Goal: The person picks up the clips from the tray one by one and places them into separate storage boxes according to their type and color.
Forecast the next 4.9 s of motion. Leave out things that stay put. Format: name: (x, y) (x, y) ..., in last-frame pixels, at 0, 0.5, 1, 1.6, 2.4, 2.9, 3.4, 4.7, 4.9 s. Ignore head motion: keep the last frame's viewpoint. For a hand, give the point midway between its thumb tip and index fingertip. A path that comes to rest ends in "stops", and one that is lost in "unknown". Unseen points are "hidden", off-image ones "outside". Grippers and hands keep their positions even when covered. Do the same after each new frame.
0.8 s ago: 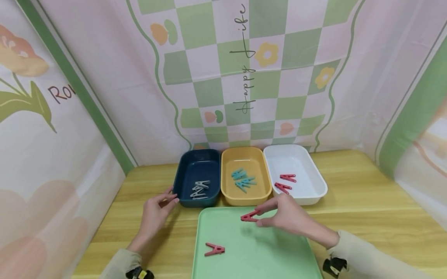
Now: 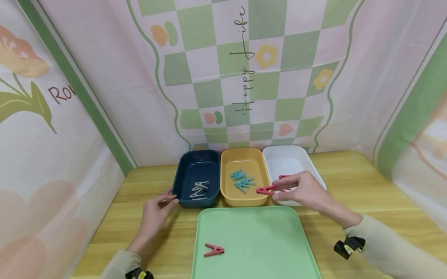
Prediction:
red clothespin: (265, 191) (277, 174) (282, 166) (284, 164) (283, 165) (282, 169) (290, 185) stops
right hand: (282, 191) (294, 174) (299, 166) (299, 163) (298, 164) (297, 167) (294, 169) unknown

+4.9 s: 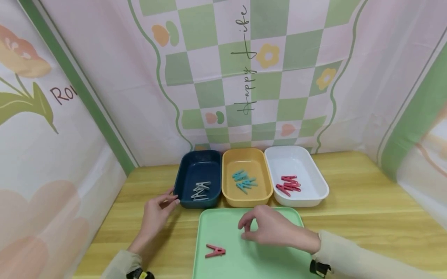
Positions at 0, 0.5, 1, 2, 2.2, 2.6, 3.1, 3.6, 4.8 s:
red clothespin: (216, 251) (216, 251) (211, 253) (235, 239) (238, 238) (239, 238) (244, 240) (250, 241) (255, 234)
right hand: (250, 234) (230, 242) (219, 256) (250, 233) (253, 234) (253, 235) (259, 240) (264, 241) (269, 232)

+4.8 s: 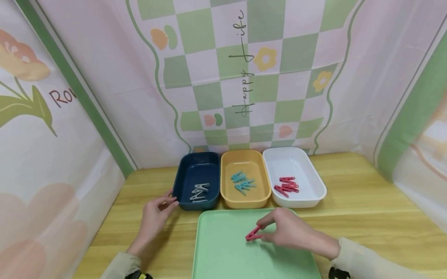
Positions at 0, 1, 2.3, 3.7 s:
red clothespin: (254, 235) (265, 205) (282, 168) (281, 184)
right hand: (267, 233) (281, 206) (297, 167) (297, 169)

